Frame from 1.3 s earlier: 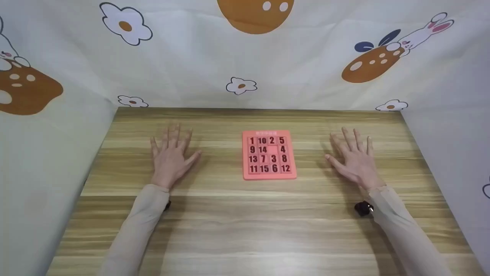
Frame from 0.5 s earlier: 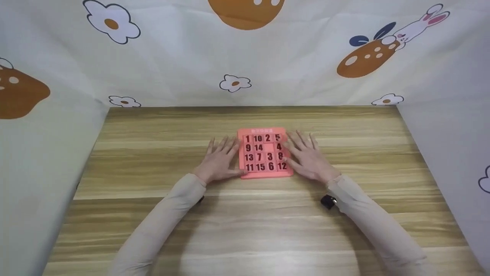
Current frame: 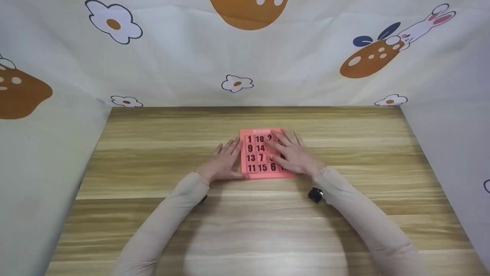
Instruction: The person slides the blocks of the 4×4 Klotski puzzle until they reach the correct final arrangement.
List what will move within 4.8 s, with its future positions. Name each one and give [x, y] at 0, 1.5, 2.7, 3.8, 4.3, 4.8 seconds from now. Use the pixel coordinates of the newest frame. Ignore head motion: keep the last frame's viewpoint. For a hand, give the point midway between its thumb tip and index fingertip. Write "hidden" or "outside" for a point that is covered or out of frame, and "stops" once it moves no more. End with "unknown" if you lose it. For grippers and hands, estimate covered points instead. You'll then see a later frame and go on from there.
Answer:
pink number 2 tile: [269, 139] [269, 138] [259, 139] stops
right hand: [264, 150] [264, 149] [267, 148] [272, 164] [277, 153] [278, 163]

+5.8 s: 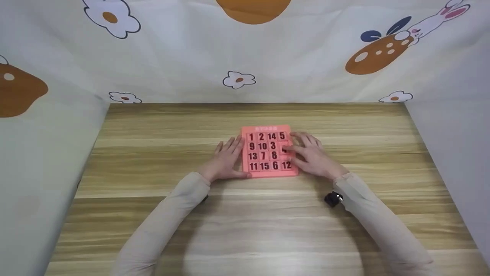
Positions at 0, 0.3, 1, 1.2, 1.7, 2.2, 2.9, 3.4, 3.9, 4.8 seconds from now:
pink number 14 tile: [272, 136] [272, 136] [272, 137] [277, 136] [282, 135] stops
pink number 3 tile: [273, 146] [273, 146] [273, 146] [273, 146] [272, 137] stops
pink number 8 tile: [274, 156] [274, 156] [274, 156] [274, 156] [274, 156] [274, 156] [274, 156] [274, 155] [285, 155] [285, 155]
pink number 5 tile: [282, 136] [282, 136] [282, 136] [281, 138] [281, 142] [280, 145] [273, 145] stops
right hand: [282, 155] [280, 153] [272, 146] [273, 144] [274, 147] [281, 151] [284, 154] [276, 163] [277, 156] [273, 153]

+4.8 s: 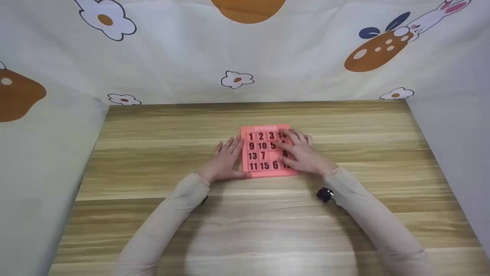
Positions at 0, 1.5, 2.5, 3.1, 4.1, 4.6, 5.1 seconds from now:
pink number 14 tile: [282, 136] [282, 136] [282, 136] [282, 136] [282, 136] [271, 144] [272, 145]
pink number 10 tile: [263, 146] [273, 145] [273, 146] [273, 146] [283, 144] stops
right hand: [273, 153] [269, 149] [267, 144] [278, 147] [279, 147] [272, 153] [261, 143]

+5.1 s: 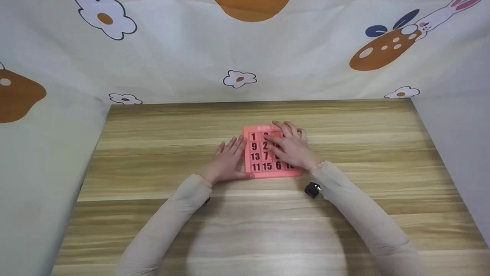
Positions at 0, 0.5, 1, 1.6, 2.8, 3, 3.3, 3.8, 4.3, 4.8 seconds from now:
pink number 14 tile: [275, 146] [276, 146] [276, 146] [276, 146] [275, 146] [266, 147] [265, 146] [265, 146] [265, 146] [266, 151]
pink number 2 tile: [265, 146] [265, 146] [264, 137] stops
pink number 5 tile: [277, 155] [277, 155] [277, 155] [277, 155] [277, 155] [277, 155] [277, 155] [276, 145] stops
pink number 7 tile: [266, 156] [266, 156] [266, 156] [266, 156] [266, 156] [266, 156] [266, 156] [267, 156] [278, 155] [278, 155]
right hand: [264, 143] [266, 155] [264, 147] [286, 144] [275, 154] [269, 156] [277, 162] [267, 163] [279, 161] [265, 159]

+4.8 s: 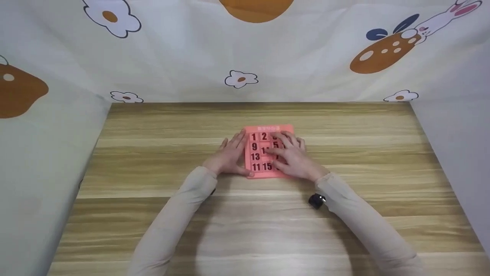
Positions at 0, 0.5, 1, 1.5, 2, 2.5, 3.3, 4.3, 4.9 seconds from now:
pink number 14 tile: [266, 151] [266, 158] [266, 158] [266, 158] [266, 158] [266, 158] [266, 158] [266, 158] [267, 167]
pink number 5 tile: [276, 145] [271, 146] [265, 146] stops
pink number 7 tile: [277, 155] [277, 155] [277, 155] [277, 155] [277, 153] [276, 145] stops
pink number 15 tile: [267, 166] [267, 166] [267, 166] [267, 166] [267, 166] [267, 166] [268, 167] hidden [278, 166]
right hand: [264, 159] [272, 154] [278, 153] [287, 157] [281, 161] [280, 156] [272, 169] [266, 160] [264, 167]

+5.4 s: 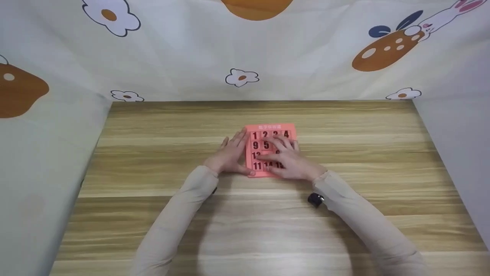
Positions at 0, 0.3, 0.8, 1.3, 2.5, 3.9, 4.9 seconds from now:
pink number 5 tile: [266, 145] [266, 145] [266, 145] [256, 145] stops
pink number 7 tile: [275, 145] [275, 145] [275, 145] [275, 145] [275, 145] [266, 144] [267, 155]
pink number 6 tile: [278, 154] [278, 154] [278, 154] [278, 154] [278, 153] [277, 144] [266, 145]
pink number 13 tile: [256, 156] [272, 155] stops
right hand: [260, 164] [262, 159] [261, 158] [265, 149] [279, 155] [272, 157] [269, 153]

